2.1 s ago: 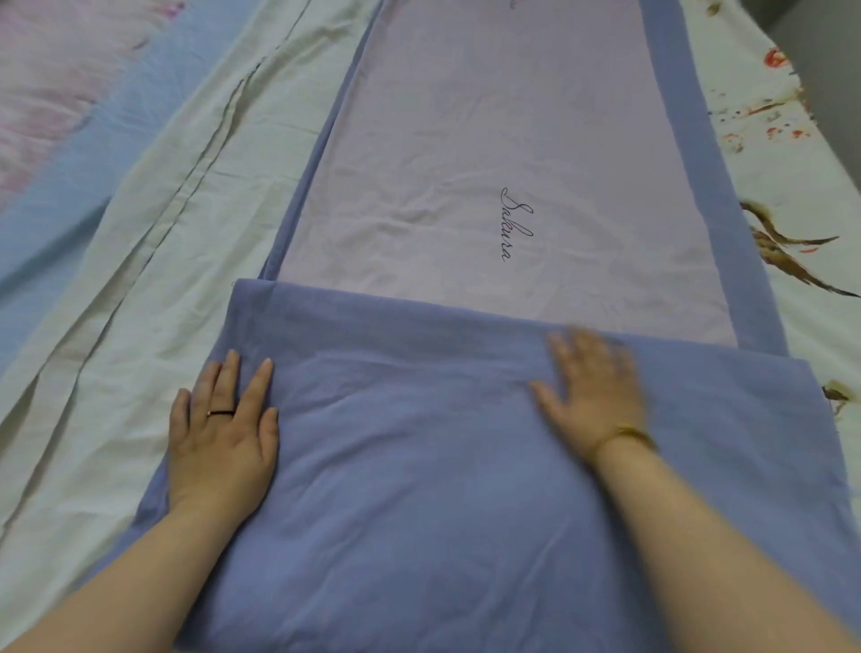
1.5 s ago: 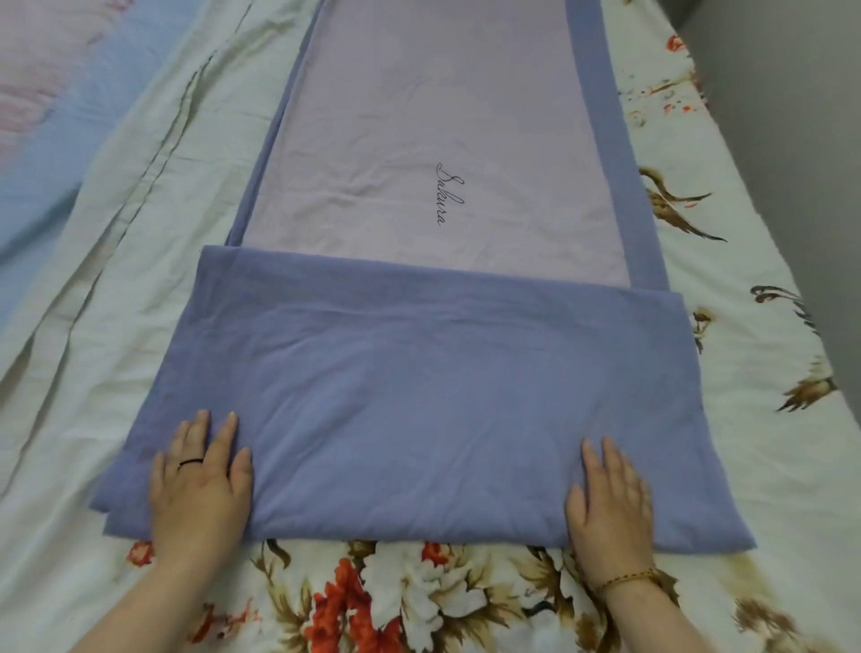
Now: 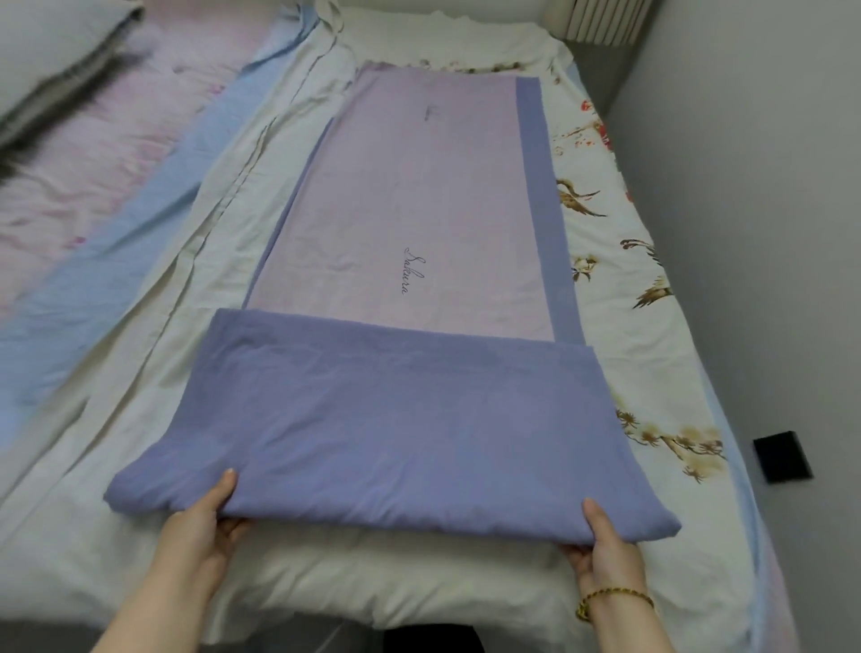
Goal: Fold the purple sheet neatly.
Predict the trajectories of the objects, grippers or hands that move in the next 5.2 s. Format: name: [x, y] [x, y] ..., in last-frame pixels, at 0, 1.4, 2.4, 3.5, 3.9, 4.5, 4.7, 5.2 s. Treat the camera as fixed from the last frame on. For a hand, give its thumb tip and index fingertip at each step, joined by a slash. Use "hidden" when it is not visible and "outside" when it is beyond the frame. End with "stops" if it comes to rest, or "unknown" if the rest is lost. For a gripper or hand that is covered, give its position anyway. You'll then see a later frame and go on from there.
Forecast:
purple and pink sheet: [410, 337] [427, 207] [419, 229] [416, 219] [434, 236] [435, 353] [433, 393] [433, 339]
left hand: [236, 468]/[235, 452] [322, 192]/[308, 184] [260, 299]/[234, 310] [322, 298]/[318, 307] [318, 299]/[309, 305] [285, 459]/[276, 446] [263, 511]/[263, 495] [246, 400]/[220, 398]
right hand: [582, 495]/[596, 477] [532, 222]/[547, 217] [371, 340]/[376, 313] [515, 311]/[504, 323] [544, 319]/[553, 329] [580, 476]/[585, 476] [602, 538]/[617, 522] [630, 437]/[652, 408]

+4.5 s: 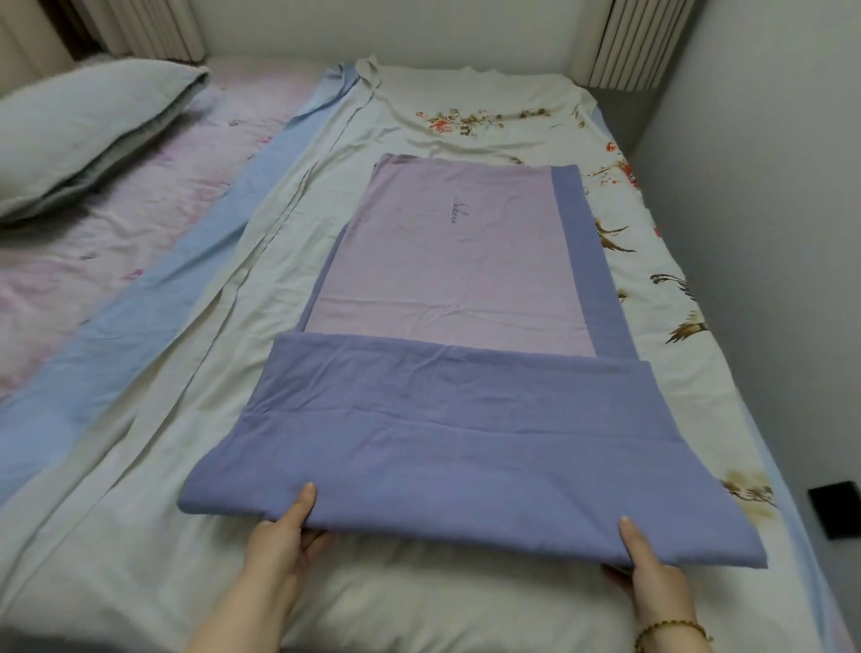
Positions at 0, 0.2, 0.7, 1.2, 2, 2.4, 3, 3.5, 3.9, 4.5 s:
purple and pink sheet: [464, 384] [463, 423] [464, 368] [486, 264] [458, 295] [467, 291] [452, 276] [458, 279] [458, 288] [463, 291]
left hand: [314, 485]/[306, 472] [293, 537]/[293, 521] [283, 423]/[259, 421] [336, 227]/[314, 241] [431, 325]/[423, 328] [371, 272]/[356, 255] [355, 255]/[344, 241] [330, 322]/[299, 321] [334, 354]/[314, 353] [375, 346]/[365, 355]
right hand: [616, 518]/[622, 519] [643, 587]/[659, 571] [670, 476]/[692, 446] [625, 239]/[629, 267] [455, 321]/[465, 305] [563, 298]/[587, 305] [434, 273]/[445, 261] [456, 302]/[472, 291] [569, 366]/[597, 379] [564, 371]/[563, 379]

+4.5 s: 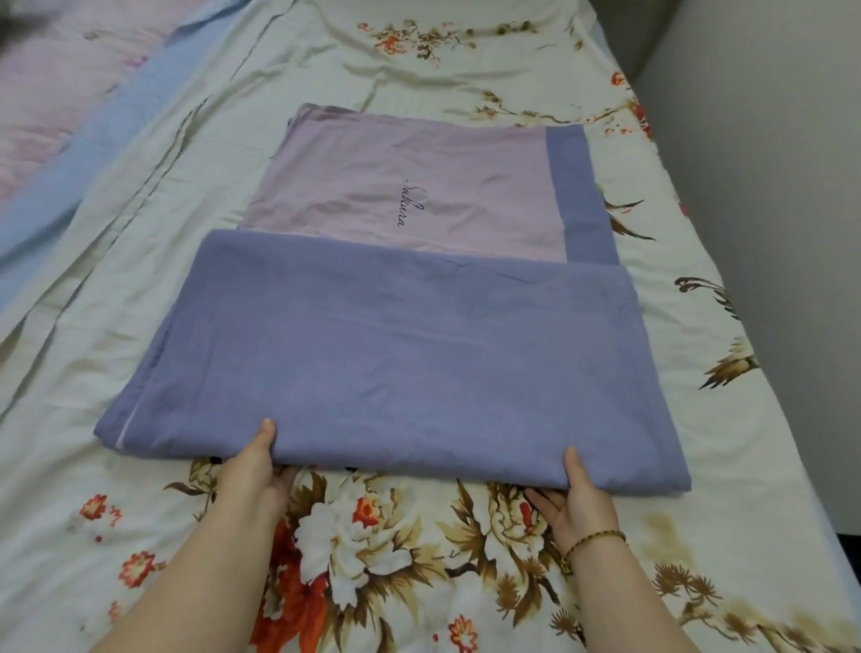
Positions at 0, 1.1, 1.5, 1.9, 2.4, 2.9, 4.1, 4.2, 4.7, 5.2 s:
purple and pink sheet: [410, 316] outside outside [396, 438] [415, 336] [407, 346] [426, 330] [431, 329] [406, 318] [407, 324]
left hand: [274, 412]/[266, 415] outside outside unknown
right hand: [559, 443]/[555, 443] outside outside [826, 499]/[814, 596] [620, 243]/[585, 275] [519, 354]/[545, 327] [540, 326]/[566, 327] [540, 327]/[567, 328] [456, 241]/[468, 216] [478, 251]/[493, 279]

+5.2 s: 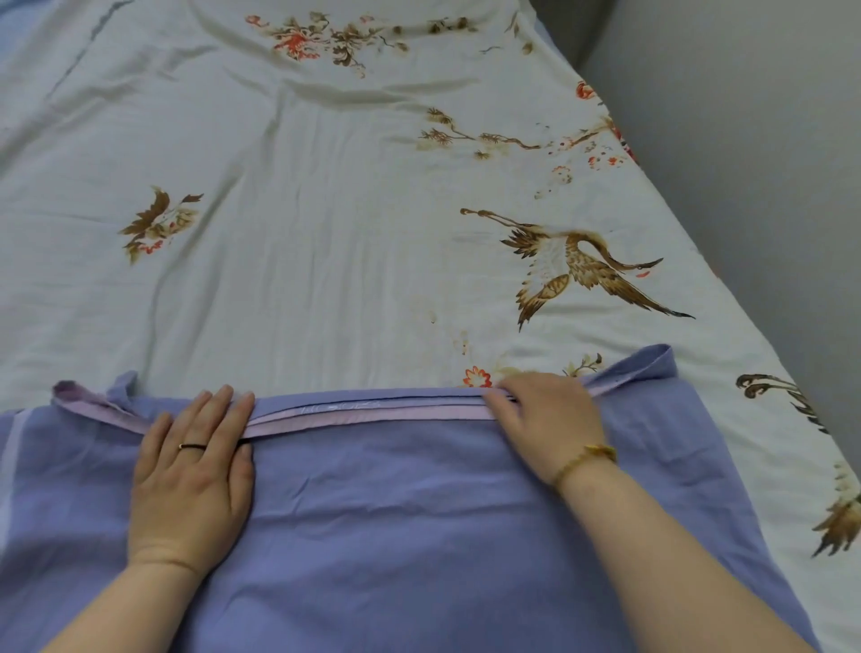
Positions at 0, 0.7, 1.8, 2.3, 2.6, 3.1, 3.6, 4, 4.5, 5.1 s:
purple and pink sheet: [383, 518] [346, 541] [278, 605] [272, 634] [499, 623] [580, 632] [562, 610] [559, 605] [554, 605] [549, 589]
left hand: [241, 438]/[238, 401] [242, 440]/[238, 406] [43, 510]/[34, 515] [79, 528]/[84, 498] [442, 484]/[414, 519] outside/[480, 495] outside outside [418, 575]/[360, 437] [481, 555]/[431, 427]
right hand: [484, 387]/[497, 402] [281, 401]/[301, 358] [278, 437]/[288, 387] [261, 456]/[289, 380] unknown

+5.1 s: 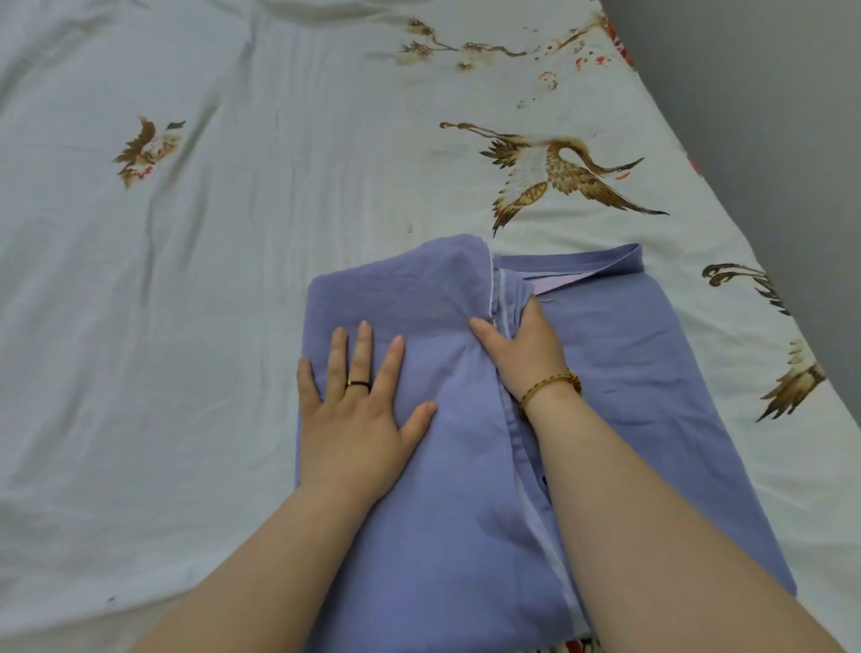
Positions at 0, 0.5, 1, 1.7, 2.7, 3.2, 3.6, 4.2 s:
purple and pink sheet: [504, 444] [522, 454] [524, 462] [455, 522] [550, 539] [536, 496] [522, 495] [492, 434]
left hand: [433, 404]/[398, 313] [438, 472]/[397, 370] [393, 497]/[335, 426] [290, 591]/[298, 511] [662, 525]/[655, 467] [530, 526]/[443, 398] [530, 509]/[448, 397] [438, 296]/[399, 331]
right hand: [472, 312]/[505, 281] [506, 506]/[550, 439] [459, 453]/[484, 383] [413, 506]/[446, 409] [613, 449]/[556, 376] [644, 432]/[689, 381] [614, 513]/[633, 453] [500, 323]/[516, 275]

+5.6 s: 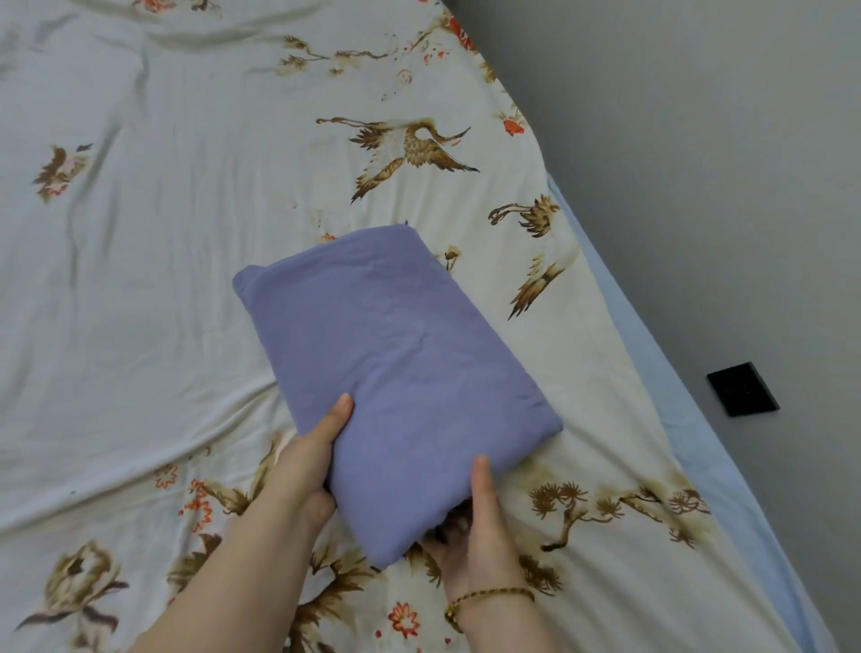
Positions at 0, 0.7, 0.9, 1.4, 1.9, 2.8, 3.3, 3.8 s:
purple and pink sheet: [394, 384] [471, 505] outside outside outside outside outside outside
left hand: [356, 393]/[364, 401] [279, 435]/[327, 445] [319, 484]/[352, 487] outside unknown
right hand: [487, 459]/[443, 448] [585, 628]/[566, 542] outside unknown

